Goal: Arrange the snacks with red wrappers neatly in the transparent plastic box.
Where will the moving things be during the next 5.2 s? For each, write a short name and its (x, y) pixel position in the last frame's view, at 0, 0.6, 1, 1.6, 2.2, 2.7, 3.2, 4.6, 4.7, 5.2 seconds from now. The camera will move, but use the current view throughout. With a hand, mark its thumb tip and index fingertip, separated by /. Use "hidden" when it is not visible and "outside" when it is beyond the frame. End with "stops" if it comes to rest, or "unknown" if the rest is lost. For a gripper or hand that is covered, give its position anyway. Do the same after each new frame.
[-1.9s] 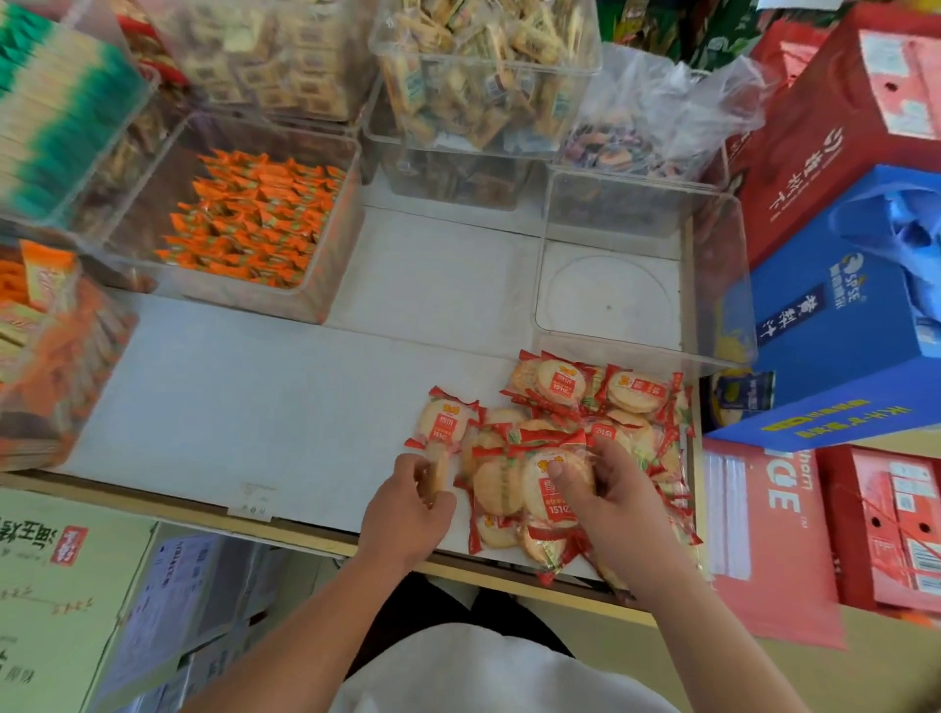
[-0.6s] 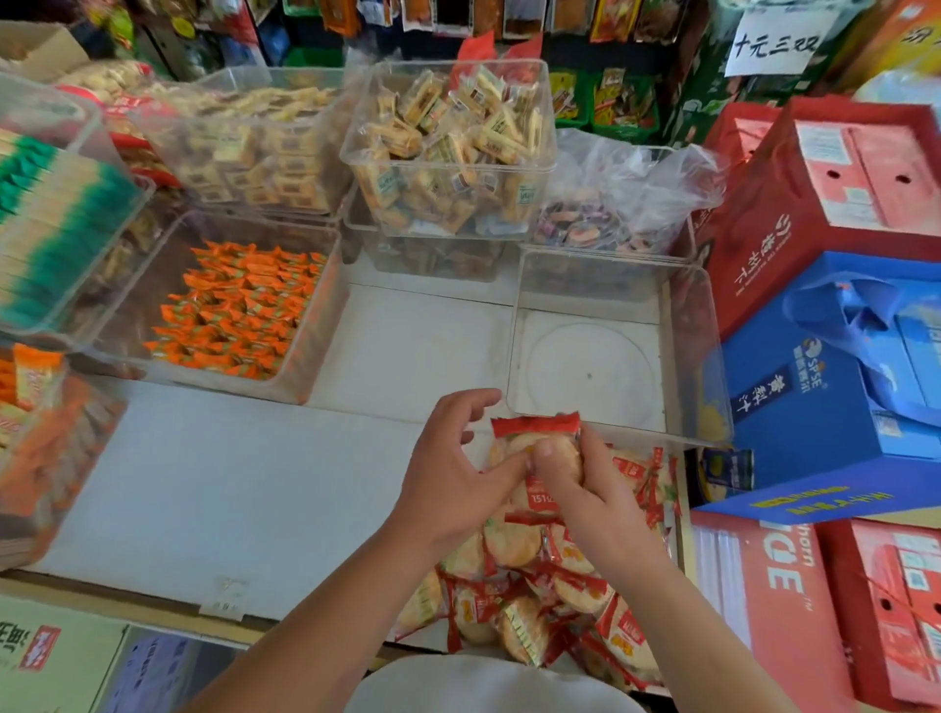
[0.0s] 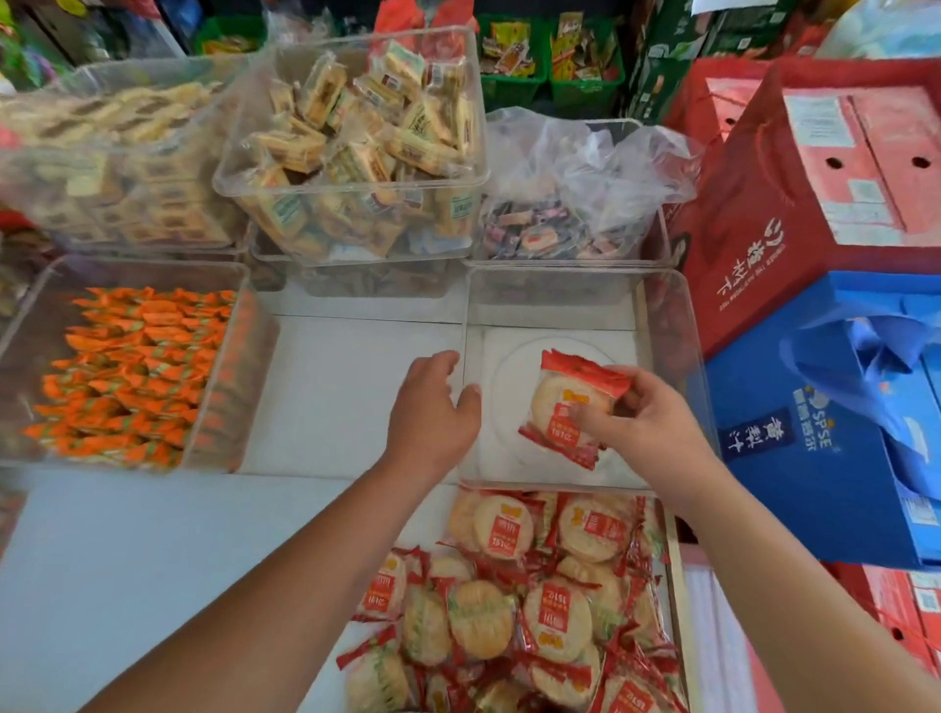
red-wrapped round cracker pack: (579, 397) (482, 328) (493, 312) stops
red-wrapped round cracker pack: (569, 412) (480, 343) (485, 341) stops
red-wrapped round cracker pack: (479, 617) (479, 617) (479, 617) (479, 617) (477, 601) (460, 661) (534, 668) (477, 563) (484, 549) (482, 533)
red-wrapped round cracker pack: (378, 679) (378, 679) (378, 679) (378, 679) (382, 674) (348, 696) outside (462, 591) (469, 575) (466, 558)
red-wrapped round cracker pack: (382, 585) (382, 585) (382, 585) (382, 585) (382, 585) (382, 585) (382, 585) (387, 571) (391, 575) (443, 559)
left hand: (478, 390)/(465, 360) (436, 390)/(434, 363) (431, 388)/(424, 369) (380, 623)/(385, 605) outside/(358, 675) outside outside/(430, 707) (385, 590)/(353, 556) (390, 590)/(366, 565) (435, 571)/(428, 531)
right hand: (567, 415)/(587, 379) (489, 360)/(493, 322) (491, 338)/(524, 328) (447, 557)/(459, 539) (483, 645)/(463, 591) outside/(446, 677) outside/(535, 701) (461, 583)/(490, 552) (463, 570)/(495, 534) (483, 538)/(482, 528)

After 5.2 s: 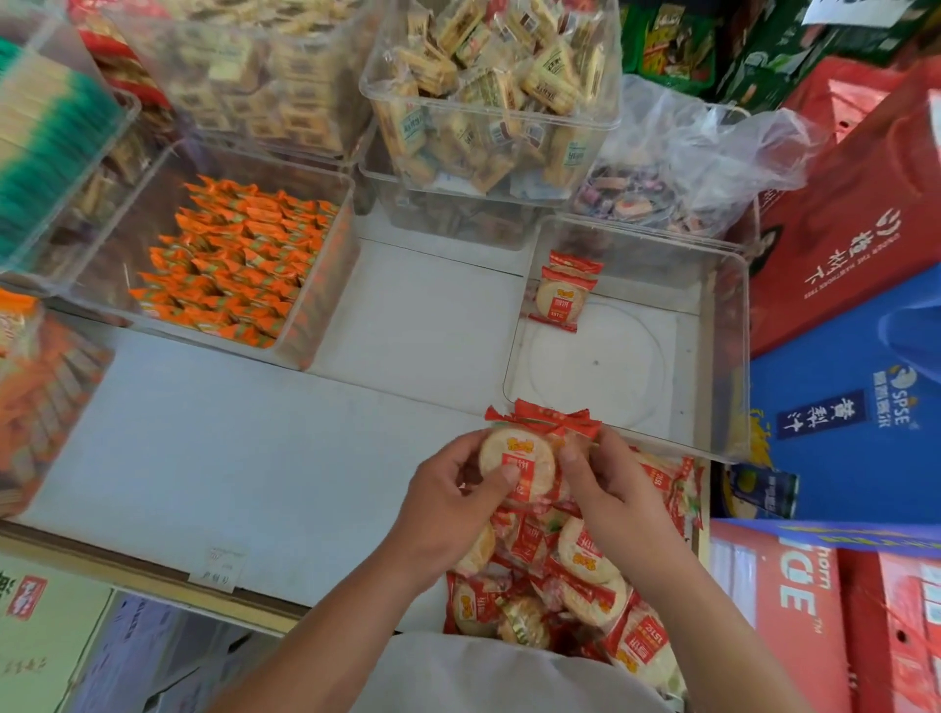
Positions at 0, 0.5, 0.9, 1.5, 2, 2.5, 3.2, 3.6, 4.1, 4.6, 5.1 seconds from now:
red-wrapped round cracker pack: (556, 448) (590, 363) (570, 317) (560, 301) stops
red-wrapped round cracker pack: (548, 459) (588, 364) (568, 316) (559, 304) (563, 319) hidden hidden hidden hidden hidden hidden
red-wrapped round cracker pack: (518, 463) (563, 383) (556, 341) (551, 332) stops
red-wrapped round cracker pack: (473, 548) (473, 548) (473, 548) (473, 548) (477, 534) (509, 581) (593, 710) outside (709, 699) (612, 631) (613, 464)
red-wrapped round cracker pack: (587, 550) (587, 550) (587, 550) (587, 550) (587, 550) (587, 550) (587, 550) (587, 550) (599, 548) (586, 632) (600, 472)
left hand: (517, 466)/(511, 433) (575, 377)/(549, 315) (516, 330)/(507, 305) (497, 348)/(496, 337) (505, 567)/(465, 500) (487, 591)/(492, 552) (570, 703)/(585, 664) (570, 599)/(549, 564) (599, 591)/(580, 562) (583, 631)/(581, 581) (575, 470)/(558, 414)
right hand: (568, 443)/(561, 440) (568, 386)/(590, 345) (560, 347)/(569, 306) (558, 319)/(592, 274) (586, 403)/(593, 398) (540, 617)/(547, 567) outside/(590, 669) (670, 710)/(691, 700) (711, 689)/(730, 685) (643, 616)/(622, 612) (601, 487)/(608, 450)

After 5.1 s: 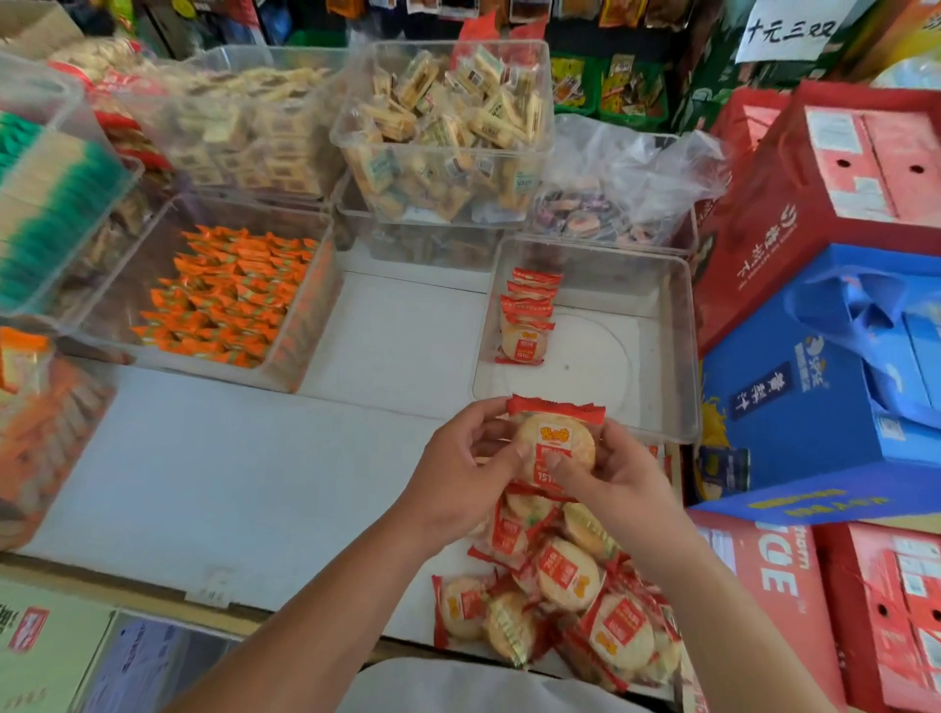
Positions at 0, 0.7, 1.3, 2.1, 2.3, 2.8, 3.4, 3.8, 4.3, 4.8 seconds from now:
red-wrapped round cracker pack: (560, 437) (563, 333) (539, 345) (531, 320) (518, 338) stops
red-wrapped round cracker pack: (553, 448) (555, 354) (531, 363) (530, 336) (516, 352) stops
red-wrapped round cracker pack: (522, 449) (519, 447) (495, 420) (528, 351) (513, 364) (513, 371) stops
red-wrapped round cracker pack: (467, 507) (467, 507) (467, 507) (467, 507) (467, 507) (467, 507) (467, 508) (452, 517) (544, 489) (568, 485)
left hand: (527, 445)/(512, 399) (515, 431)/(487, 433) (499, 420)/(481, 392) (487, 332)/(475, 310) (487, 347)/(473, 328) (476, 369)/(468, 352) (484, 524)/(453, 477) (459, 529)/(429, 521) (477, 480)/(466, 441) (471, 470)/(460, 457)
right hand: (550, 457)/(556, 425) (558, 360)/(571, 328) (534, 366)/(535, 329) (536, 360)/(530, 314) (525, 373)/(518, 331) (521, 363)/(535, 349) (528, 405)/(530, 393) (500, 514)/(506, 493) (548, 488)/(563, 467) (569, 482)/(600, 453)

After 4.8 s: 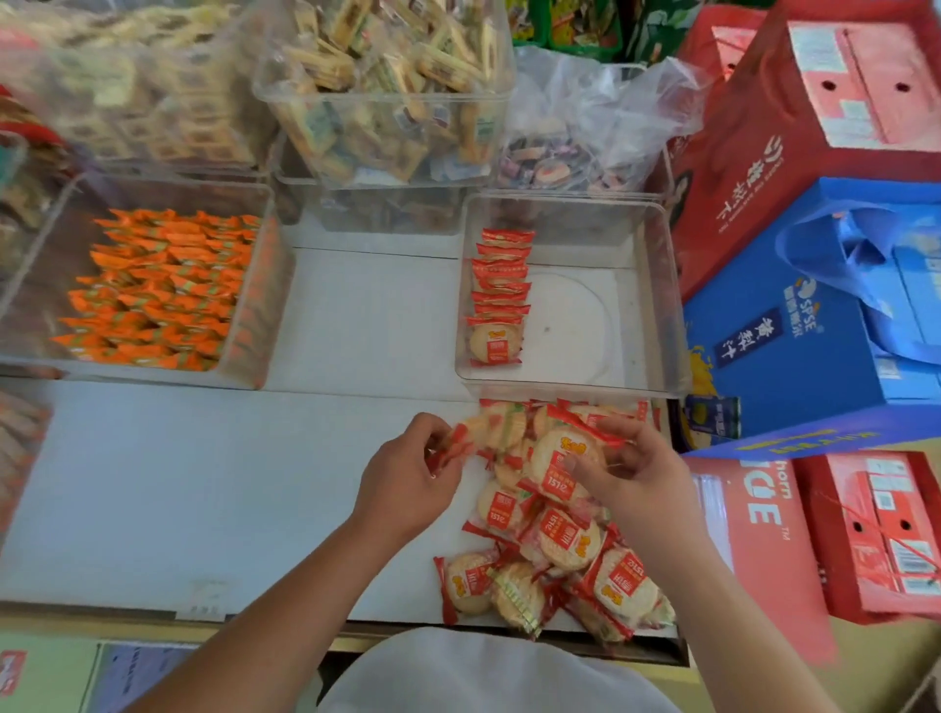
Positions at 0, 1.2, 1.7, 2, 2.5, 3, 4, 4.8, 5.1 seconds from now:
red-wrapped round cracker pack: (566, 459) (584, 583) (683, 588) (703, 564) (658, 535) (562, 439) (498, 337) (496, 344) hidden
red-wrapped round cracker pack: (465, 438) (563, 585) (664, 595) (682, 570) (641, 542) (550, 448) (496, 353) (493, 357) hidden
red-wrapped round cracker pack: (568, 537) (568, 537) (568, 537) (567, 529) (525, 530) (536, 465) (494, 370) stops
left hand: (463, 454)/(450, 442) (586, 609)/(557, 597) (567, 548)/(546, 557) (596, 547)/(534, 495) (522, 526)/(509, 518) (553, 490)/(534, 458) (458, 348)/(448, 340) (456, 358)/(460, 357) (458, 455)/(461, 446)
right hand: (569, 457)/(596, 424) (567, 596)/(579, 537) (671, 586)/(698, 566) (684, 561)/(708, 532) (641, 530)/(664, 494) (605, 415)/(568, 408) (500, 371)/(493, 328) (503, 354)/(518, 328) (541, 392)/(553, 361)

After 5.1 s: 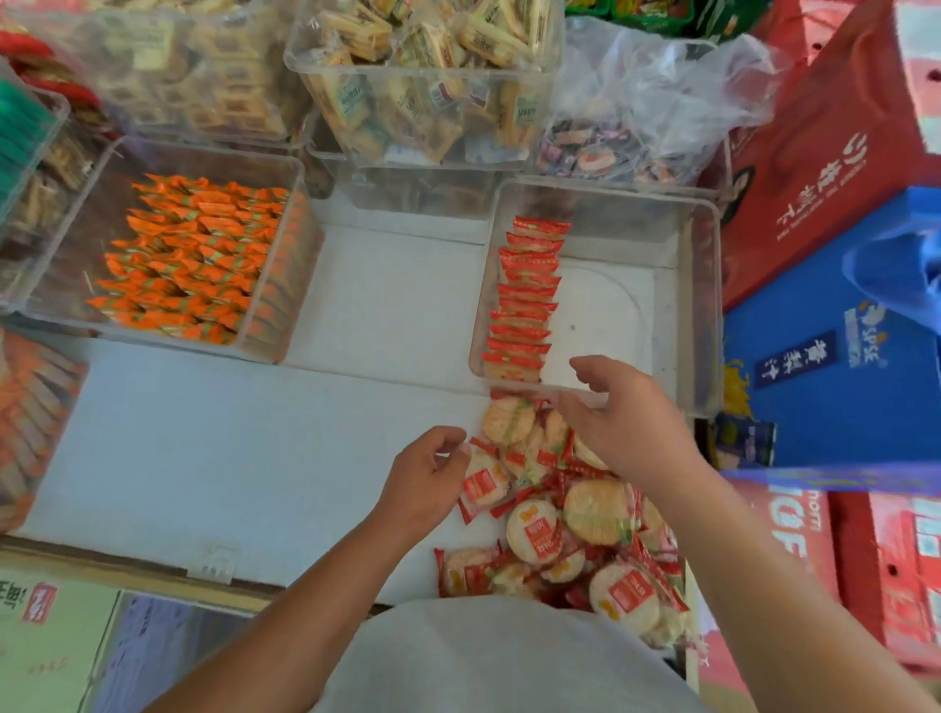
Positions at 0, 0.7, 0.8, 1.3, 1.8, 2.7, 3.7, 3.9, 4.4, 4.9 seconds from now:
red-wrapped round cracker pack: (626, 594) (624, 593) (622, 592) (629, 592) (577, 586) (614, 641) (562, 459) (566, 419) (600, 260) (591, 235)
red-wrapped round cracker pack: hidden (521, 606) (513, 601) (497, 664) (463, 654) (606, 677) (553, 484) (563, 433) (596, 265) (589, 244)
red-wrapped round cracker pack: (469, 573) (469, 573) (469, 573) (469, 573) (469, 573) (480, 572) (540, 477) (554, 437) (588, 290) (585, 267)
left hand: (465, 454)/(469, 444) (526, 605)/(500, 560) (517, 596)/(499, 572) (510, 646)/(500, 624) (474, 650)/(461, 596) (474, 598)/(466, 538) (532, 480)/(555, 439) (557, 418)/(559, 365) (579, 264)/(576, 237) (502, 244)/(499, 214)
right hand: (556, 401)/(572, 368) (600, 638)/(642, 607) (599, 632)/(643, 602) (635, 619)/(649, 603) (574, 640)/(596, 611) (609, 676)/(625, 645) (584, 446)/(571, 400) (582, 399)/(555, 377) (585, 282)/(599, 248) (568, 274)/(591, 242)

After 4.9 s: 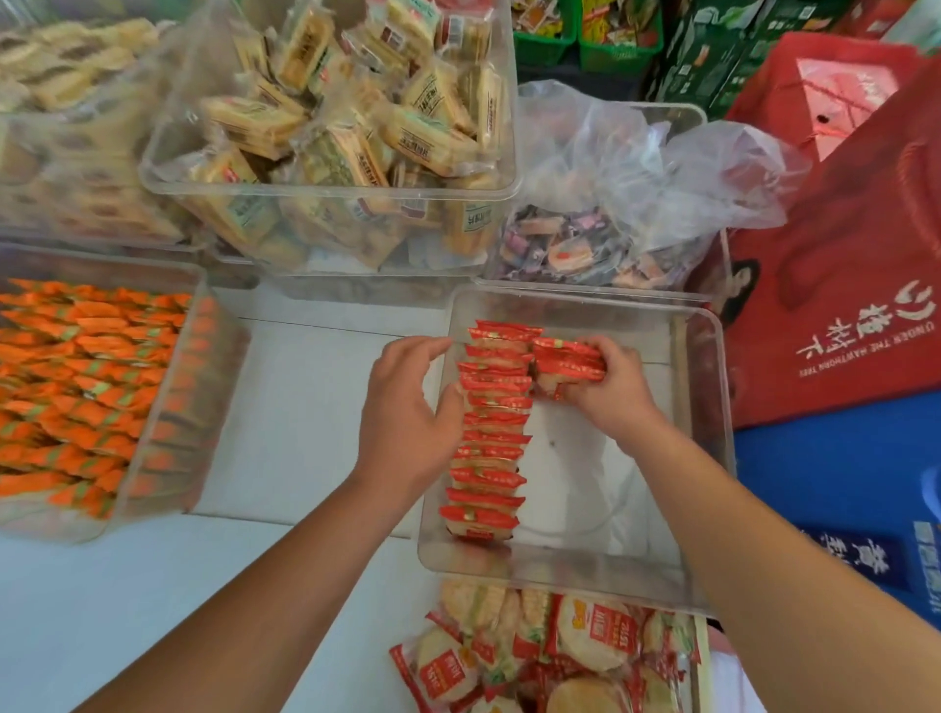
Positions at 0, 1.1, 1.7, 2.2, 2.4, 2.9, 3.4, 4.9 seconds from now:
red-wrapped round cracker pack: (443, 669) (443, 669) (430, 701) outside outside outside outside (573, 426)
red-wrapped round cracker pack: (598, 631) hidden (592, 626) (579, 610) (564, 680) outside outside (576, 407)
red-wrapped round cracker pack: outside outside outside outside outside outside outside (566, 435)
left hand: (458, 384)/(453, 343) outside/(460, 685) outside/(394, 682) outside outside outside outside (457, 459)/(441, 403)
right hand: (544, 396)/(570, 355) (548, 641)/(560, 604) (602, 688)/(613, 629) (585, 658)/(585, 594) outside/(594, 704) outside outside (557, 459)/(581, 414)

